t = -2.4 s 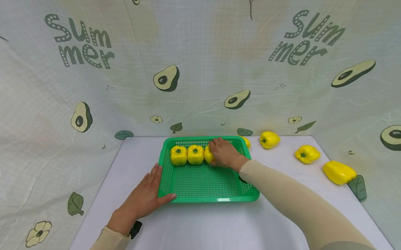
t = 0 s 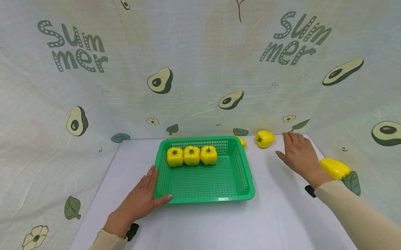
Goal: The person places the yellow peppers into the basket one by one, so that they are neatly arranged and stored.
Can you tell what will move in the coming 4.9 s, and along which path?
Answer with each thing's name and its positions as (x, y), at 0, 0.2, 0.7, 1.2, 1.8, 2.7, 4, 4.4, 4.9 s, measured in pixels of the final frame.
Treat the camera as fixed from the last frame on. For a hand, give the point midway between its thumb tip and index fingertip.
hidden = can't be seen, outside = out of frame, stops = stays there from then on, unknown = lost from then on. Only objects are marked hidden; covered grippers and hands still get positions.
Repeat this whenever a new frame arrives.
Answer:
yellow bell pepper: (299, 152) (299, 152) (299, 151) (297, 150) (293, 154) (284, 155) (284, 152) (281, 151) (273, 146)
right hand: (286, 145) (300, 149) (305, 157) (304, 155) (299, 158) (289, 157) (288, 155) (285, 154) (276, 148)

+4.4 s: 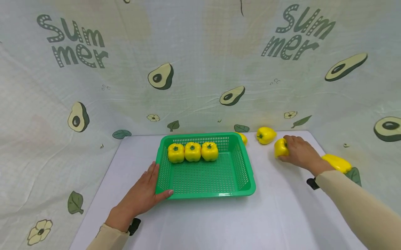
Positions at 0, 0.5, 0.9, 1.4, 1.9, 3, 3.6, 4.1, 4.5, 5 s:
yellow bell pepper: (282, 148) (274, 143) (253, 136) (230, 143) (226, 150) (224, 151) (224, 151) (227, 151) stops
right hand: (286, 150) (277, 145) (256, 139) (232, 146) (229, 152) (226, 153) (225, 153) (234, 148) (268, 143) (321, 158)

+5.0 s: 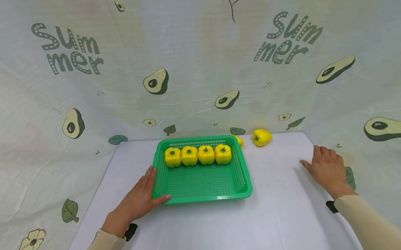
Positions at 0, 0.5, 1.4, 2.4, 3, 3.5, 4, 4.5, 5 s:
yellow bell pepper: (327, 165) (327, 164) (326, 164) (291, 162) (278, 165) (277, 164) (273, 160) (259, 147) (206, 154)
right hand: (315, 159) (338, 171) (337, 174) (296, 165) (280, 166) (281, 167) (279, 162) (264, 151) (209, 156)

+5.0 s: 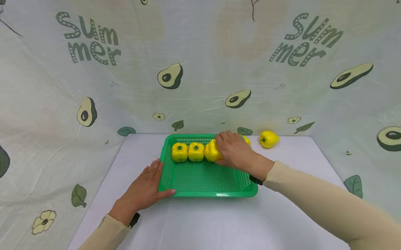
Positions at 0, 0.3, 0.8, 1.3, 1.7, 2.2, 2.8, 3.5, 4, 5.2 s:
yellow bell pepper: (215, 151) (192, 162) (179, 170) (176, 170) (174, 170) (174, 171) (179, 170) stops
right hand: (218, 153) (193, 163) (180, 171) (176, 171) (174, 171) (174, 174) (198, 155) (269, 136) (271, 140) (276, 149)

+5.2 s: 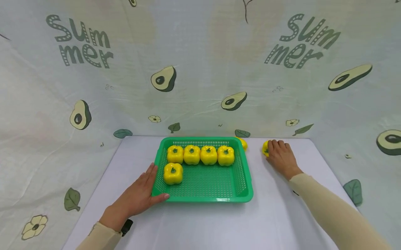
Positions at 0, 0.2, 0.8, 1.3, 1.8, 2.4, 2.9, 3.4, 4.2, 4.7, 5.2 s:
yellow bell pepper: (267, 148) (268, 152) (272, 158) (270, 157) (270, 157) (269, 153) (258, 147) (227, 146) (191, 169) (189, 171) (188, 171)
right hand: (273, 152) (275, 154) (278, 159) (273, 159) (274, 160) (274, 156) (261, 148) (228, 148) (193, 172) (190, 174) (190, 175)

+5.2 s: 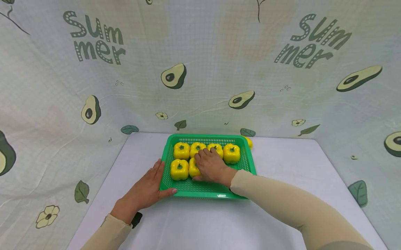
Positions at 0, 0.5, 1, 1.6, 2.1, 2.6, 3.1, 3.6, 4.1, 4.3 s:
yellow bell pepper: (249, 142) (249, 142) (249, 142) (249, 142) (249, 142) (249, 142) (251, 143) (252, 145) (265, 156) (267, 159)
right hand: (197, 172) (196, 172) (205, 161) (249, 141) (261, 143) (253, 146) (247, 144) (257, 147) (273, 159) (276, 162)

